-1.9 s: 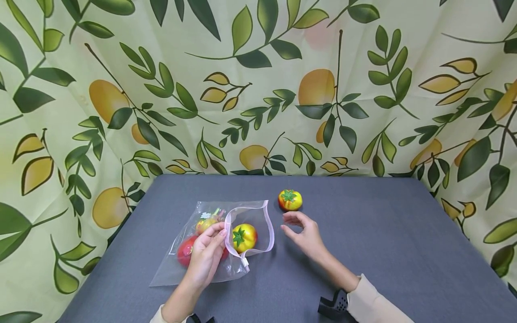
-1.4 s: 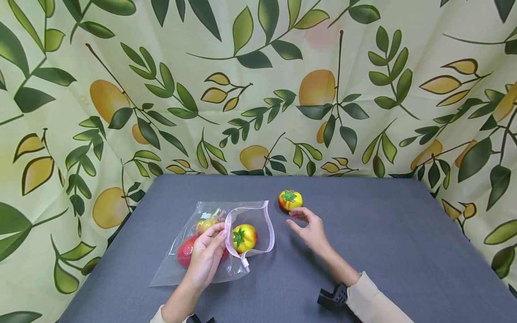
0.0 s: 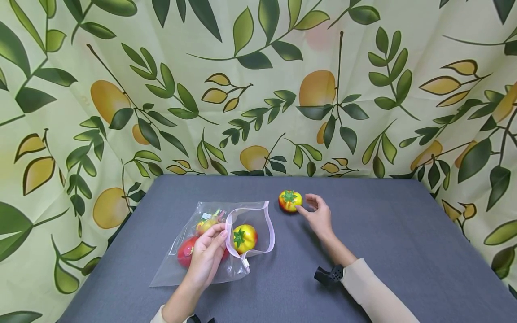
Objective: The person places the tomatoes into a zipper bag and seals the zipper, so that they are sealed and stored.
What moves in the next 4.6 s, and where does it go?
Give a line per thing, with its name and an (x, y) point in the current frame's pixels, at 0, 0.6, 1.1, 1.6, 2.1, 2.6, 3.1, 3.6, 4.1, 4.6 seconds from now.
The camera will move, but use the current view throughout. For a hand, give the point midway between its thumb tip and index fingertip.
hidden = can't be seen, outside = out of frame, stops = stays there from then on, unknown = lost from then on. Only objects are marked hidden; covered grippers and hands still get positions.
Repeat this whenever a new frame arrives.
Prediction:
right hand: (304, 203) (301, 201) (299, 202) (296, 202) (296, 203) (296, 205) (297, 206) (297, 209) stops

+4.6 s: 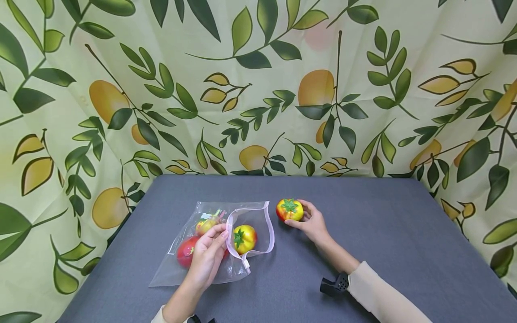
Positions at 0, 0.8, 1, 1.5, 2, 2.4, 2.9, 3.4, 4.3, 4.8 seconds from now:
red and yellow tomato: (289, 211) (289, 218) (289, 219) (290, 223) (287, 226) (284, 230) (277, 232) (270, 233) (258, 229) (252, 226)
right hand: (295, 212) (295, 219) (295, 221) (296, 224) (292, 228) (289, 231) (282, 233) (274, 234) (262, 232) (258, 231)

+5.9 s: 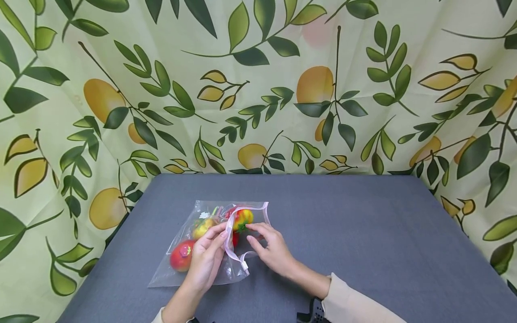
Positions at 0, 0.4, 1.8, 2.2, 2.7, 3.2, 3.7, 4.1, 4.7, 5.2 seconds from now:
clear zipper bag with pink seal: (217, 243) (217, 244) (216, 244) (217, 243) (217, 244) (218, 244) (225, 240) (230, 236) (237, 231) (242, 224)
red and yellow tomato: (240, 221) (247, 240) (247, 240) (247, 240) (247, 240) (249, 249) (255, 241) (259, 235) (267, 229) (273, 218)
left hand: (231, 231) (230, 230) (232, 233) (234, 234) (236, 236) (240, 237) (254, 235) (261, 233) (274, 234) (282, 228)
right hand: (249, 235) (258, 238) (281, 245) (279, 248) (271, 255) (269, 255) (275, 248) (279, 242) (284, 237) (291, 229)

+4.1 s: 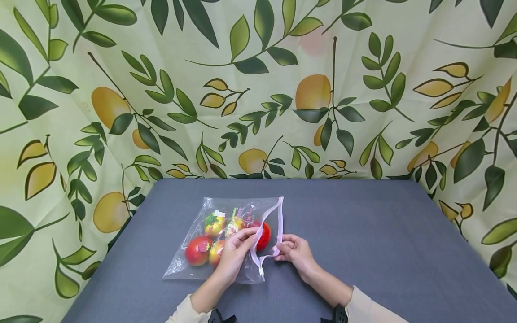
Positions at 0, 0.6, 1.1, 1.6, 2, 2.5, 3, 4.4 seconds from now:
clear zipper bag with pink seal: (231, 239) (238, 234) (242, 227) stops
red and yellow tomato: (258, 235) (266, 230) (272, 221) (274, 214) stops
left hand: (261, 236) (273, 236) (282, 231) (286, 230) (286, 244) (283, 257) (297, 282) (300, 267)
right hand: (279, 245) (284, 240) (291, 232) (290, 241) (289, 253) (287, 269) (292, 267) (294, 265)

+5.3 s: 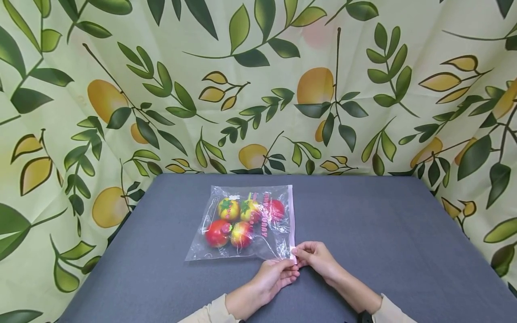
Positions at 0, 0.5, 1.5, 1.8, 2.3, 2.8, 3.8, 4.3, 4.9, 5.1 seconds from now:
right hand: (294, 256) (295, 256) (295, 252) (294, 251) (295, 248) (294, 245) (293, 239) (293, 236) (292, 232) (293, 230)

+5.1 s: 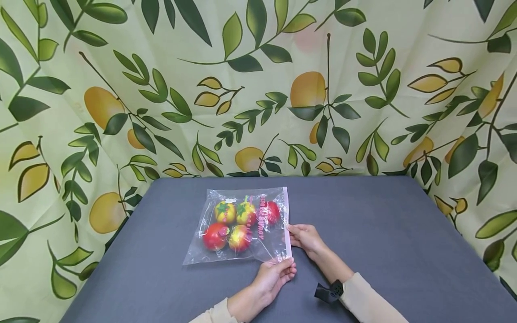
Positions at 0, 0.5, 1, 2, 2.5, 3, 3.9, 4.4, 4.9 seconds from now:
right hand: (289, 230) (287, 227) (288, 225) (287, 220) (287, 218) (287, 216) (286, 214) stops

